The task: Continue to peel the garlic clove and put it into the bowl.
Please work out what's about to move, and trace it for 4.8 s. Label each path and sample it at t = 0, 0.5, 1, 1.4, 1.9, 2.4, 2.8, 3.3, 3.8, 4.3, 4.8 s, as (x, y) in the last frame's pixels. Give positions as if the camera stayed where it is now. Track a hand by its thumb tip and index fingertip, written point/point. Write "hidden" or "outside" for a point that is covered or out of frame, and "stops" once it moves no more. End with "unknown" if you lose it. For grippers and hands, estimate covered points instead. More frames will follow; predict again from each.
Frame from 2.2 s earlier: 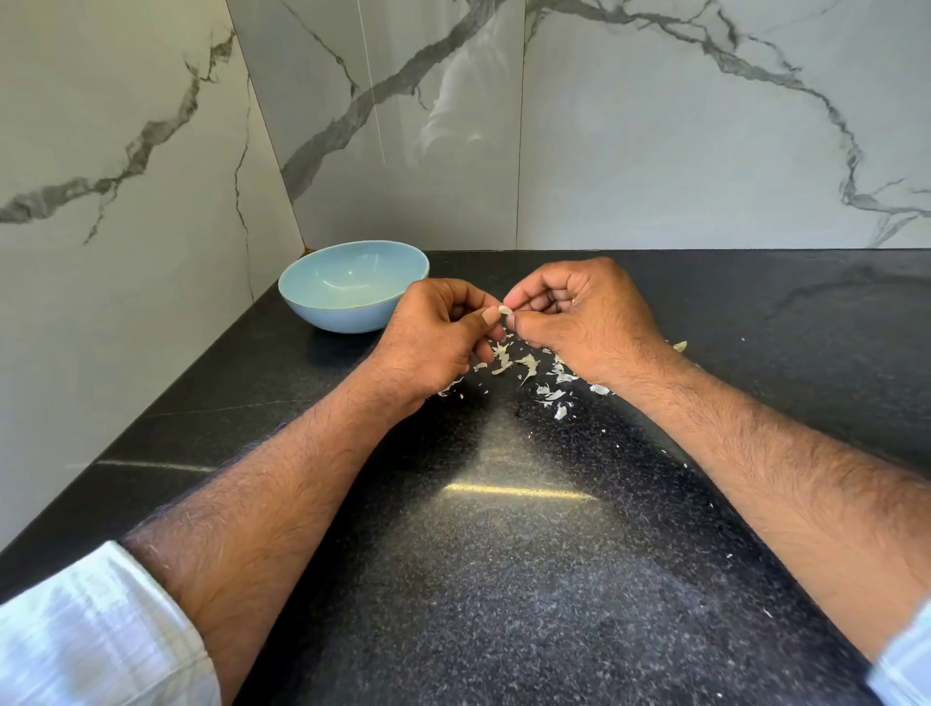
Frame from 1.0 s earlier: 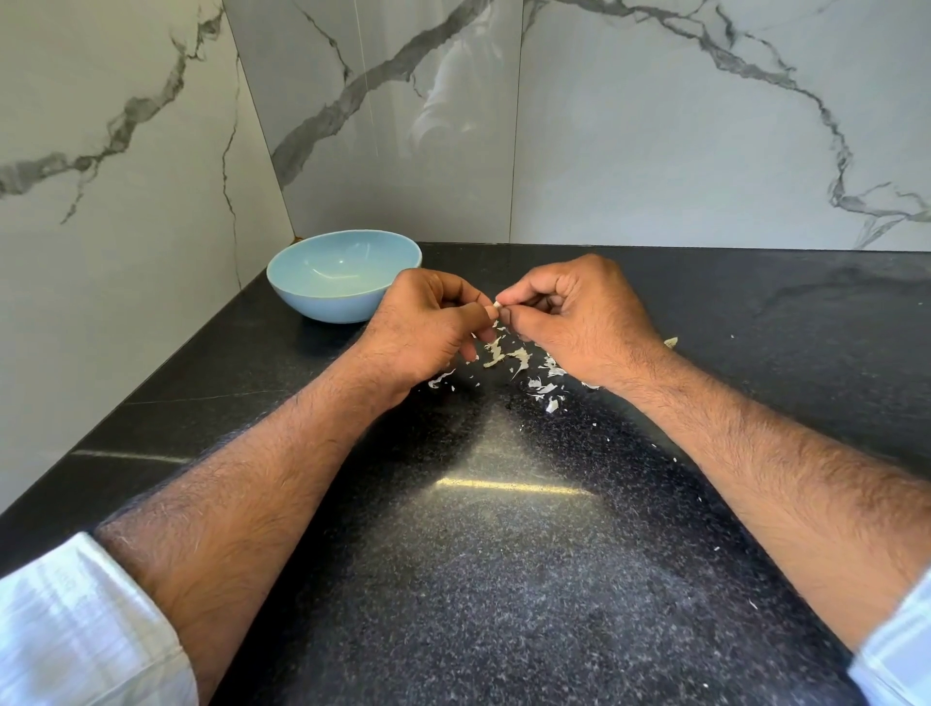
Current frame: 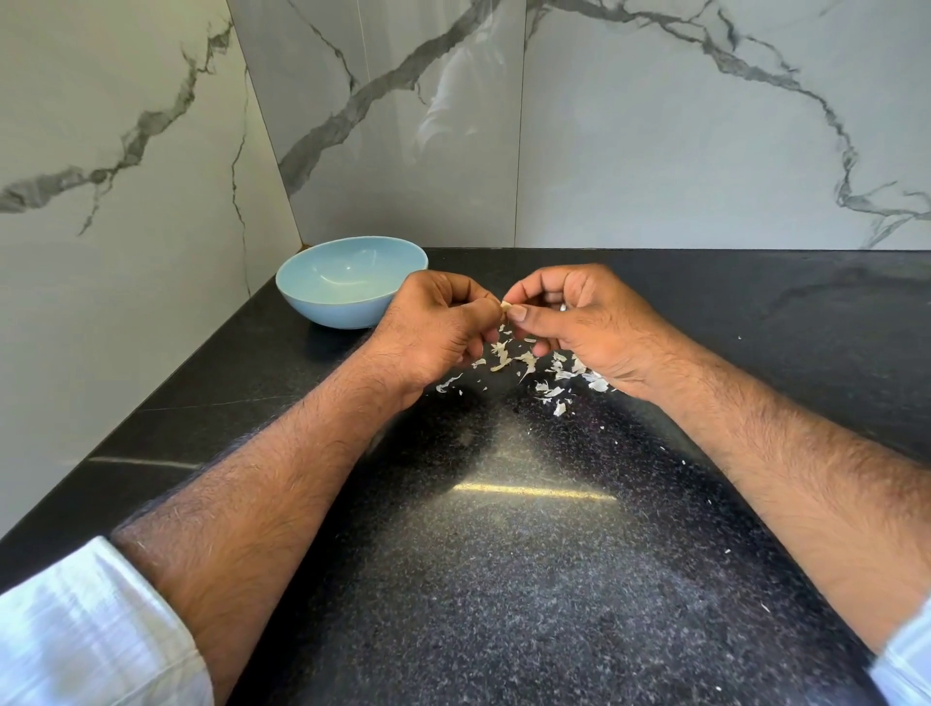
small garlic clove: (505, 306) (522, 269) (515, 277) (507, 284) (510, 304) (505, 311) (506, 307) (503, 311) (509, 316) (512, 322) (506, 309)
left hand: (489, 315)/(493, 328) (483, 316)/(485, 328) (494, 291)/(489, 293) (501, 292)/(498, 292) (509, 309)/(503, 317) (509, 320)/(499, 317) (499, 306)/(500, 308) (499, 308)/(493, 315) (504, 309)/(495, 321) (500, 321)/(501, 331) (493, 316)/(496, 325)
right hand: (510, 317)/(506, 311) (521, 289)/(514, 282) (523, 291)/(519, 275) (516, 298)/(522, 287) (515, 292)/(514, 309) (512, 303)/(509, 309) (514, 306)/(512, 311) (515, 308)/(514, 317) (517, 314)/(513, 325) (519, 324)/(527, 333) (522, 310)/(517, 314)

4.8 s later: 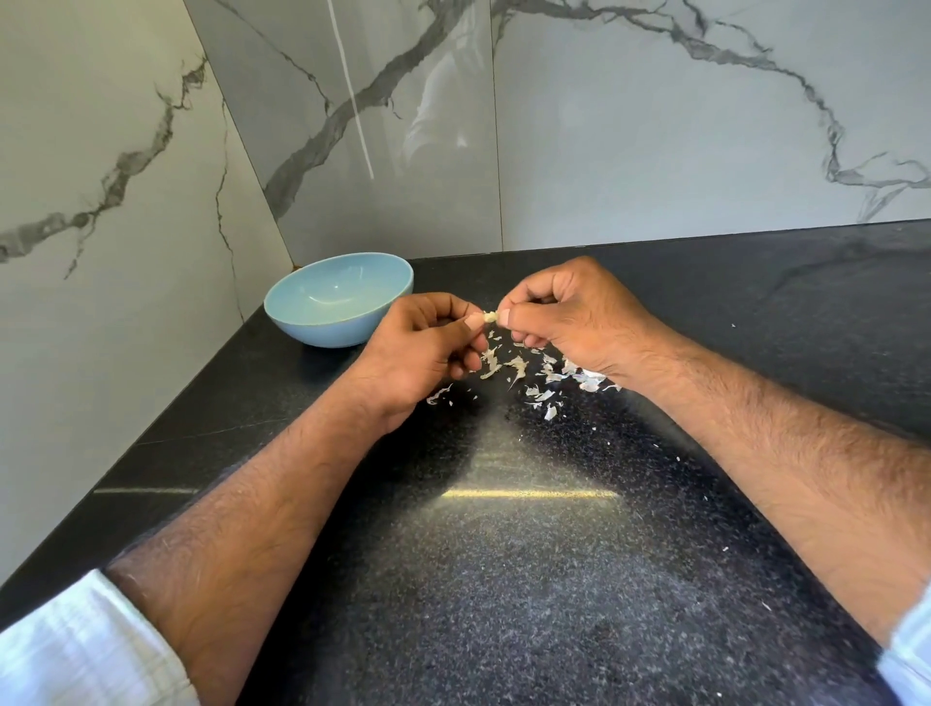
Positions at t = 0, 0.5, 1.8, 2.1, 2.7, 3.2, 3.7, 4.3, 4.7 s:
small garlic clove: (490, 316) (489, 304) (484, 294) (490, 298) (503, 293) (495, 298) (501, 308) (500, 315) (499, 316)
left hand: (478, 323)/(482, 333) (480, 314)/(482, 319) (480, 314)/(481, 313) (482, 316)/(490, 318) (482, 297)/(479, 299) (492, 303)/(475, 299) (494, 315)/(491, 323) stops
right hand: (506, 315)/(501, 321) (527, 332)/(531, 318) (513, 318)/(523, 302) (492, 302)/(494, 291) (506, 309)/(504, 293) (504, 310)/(491, 310) (507, 315)/(503, 324) stops

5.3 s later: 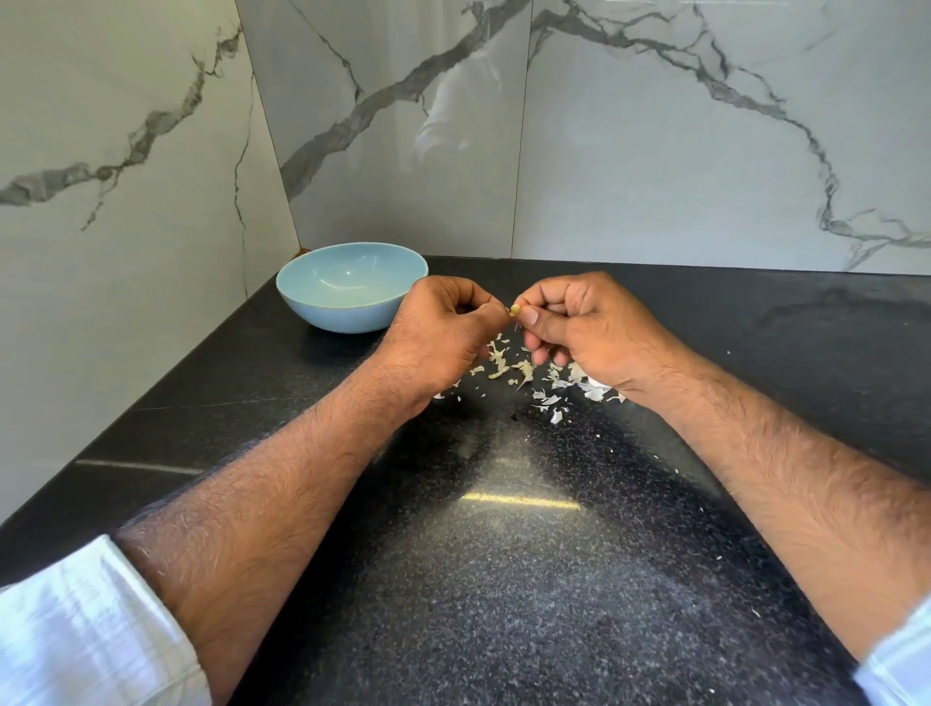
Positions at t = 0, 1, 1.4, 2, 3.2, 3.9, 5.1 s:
left hand: (499, 310)/(500, 326) (509, 315)/(510, 305) (498, 302)/(498, 306) (495, 306)/(494, 310) (485, 312)/(485, 318) (478, 290)/(479, 318) (502, 329)/(493, 300)
right hand: (519, 315)/(515, 327) (524, 327)/(499, 331) (514, 317)/(505, 318) (519, 311)/(507, 313) (505, 323)/(498, 288) (530, 316)/(522, 303) (538, 302)/(531, 294)

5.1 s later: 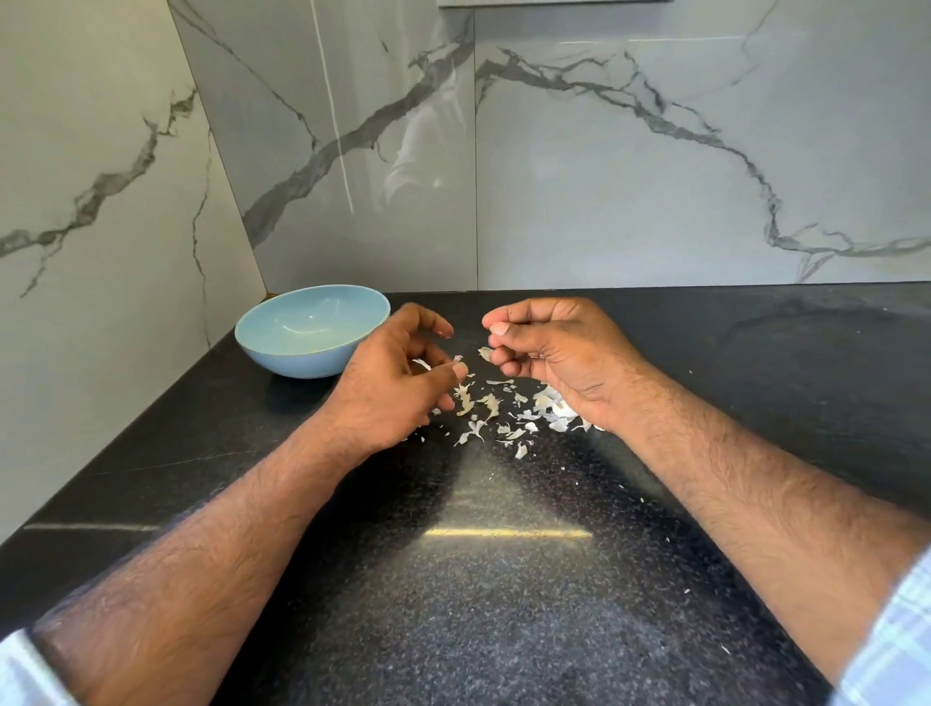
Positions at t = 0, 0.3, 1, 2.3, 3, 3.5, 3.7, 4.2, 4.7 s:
small garlic clove: hidden hidden hidden hidden hidden hidden (567, 367) (538, 349) (504, 348)
left hand: (462, 365)/(451, 337) (471, 369)/(462, 356) (413, 317)/(404, 329) (464, 316)/(461, 319) (465, 342)/(459, 341) (485, 356)/(482, 354) (481, 355)/(478, 353) (489, 354)/(482, 356) (502, 356)/(495, 358)
right hand: (496, 336)/(488, 329) (496, 340)/(487, 338) (482, 353)/(476, 339) (593, 348)/(583, 339) (596, 374)/(570, 377) (578, 387)/(561, 390) (570, 374)/(569, 365) (539, 352)/(528, 338) (517, 357)/(523, 327)

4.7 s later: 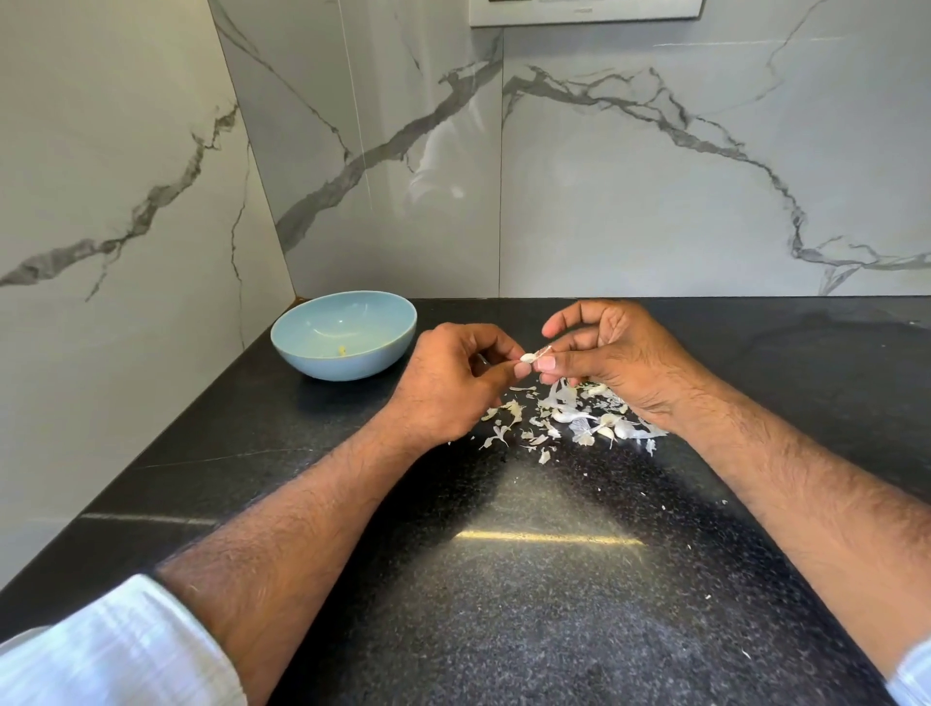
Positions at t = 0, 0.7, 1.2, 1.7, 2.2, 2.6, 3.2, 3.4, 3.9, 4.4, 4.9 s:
small garlic clove: (529, 357) (517, 358) (511, 353) hidden hidden hidden (502, 366) (509, 359) (502, 365) stops
left hand: (527, 364)/(520, 366) (506, 359)/(505, 367) (498, 355)/(501, 359) (463, 339)/(466, 344) (451, 350)/(440, 356) (450, 350)/(439, 354) (466, 364)/(460, 363) (487, 370)/(481, 368) (492, 366)/(488, 370) (489, 362)/(489, 375) (486, 362)/(485, 381)
right hand: (542, 366)/(548, 336) (531, 356)/(533, 351) (521, 356)/(516, 344) (518, 365)/(517, 360) (486, 426)/(487, 439) (515, 428)/(501, 440) (511, 375)/(504, 362) (521, 372)/(520, 355) (511, 374)/(511, 365) (509, 371)/(511, 362) (506, 365)/(497, 355)

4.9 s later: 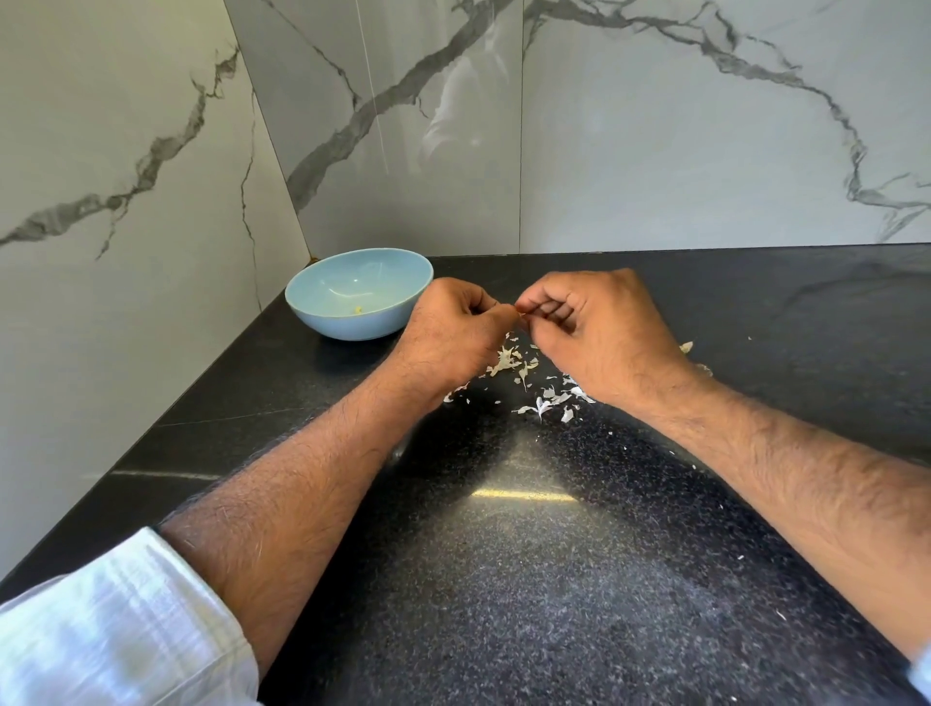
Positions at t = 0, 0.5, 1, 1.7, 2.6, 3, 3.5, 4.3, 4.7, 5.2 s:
small garlic clove: (521, 316) (526, 308) (527, 303) (541, 294) (532, 317) (533, 321) (523, 324) (535, 310) (525, 303) (527, 314)
left hand: (506, 318)/(505, 338) (515, 317)/(518, 323) (514, 310)/(518, 314) (498, 287)/(474, 331) (518, 317)/(517, 322) (524, 320)/(524, 326) (514, 318)/(512, 327) (528, 327)/(523, 301) (524, 312)/(513, 312) (521, 320)/(517, 316)
right hand: (527, 320)/(518, 310) (537, 321)/(530, 306) (536, 320)/(530, 305) (552, 312)/(534, 299) (548, 316)/(544, 308) (547, 323)/(545, 318) (535, 329)/(531, 326) (541, 324)/(538, 305) (539, 315)/(541, 312) (538, 313)/(533, 320)

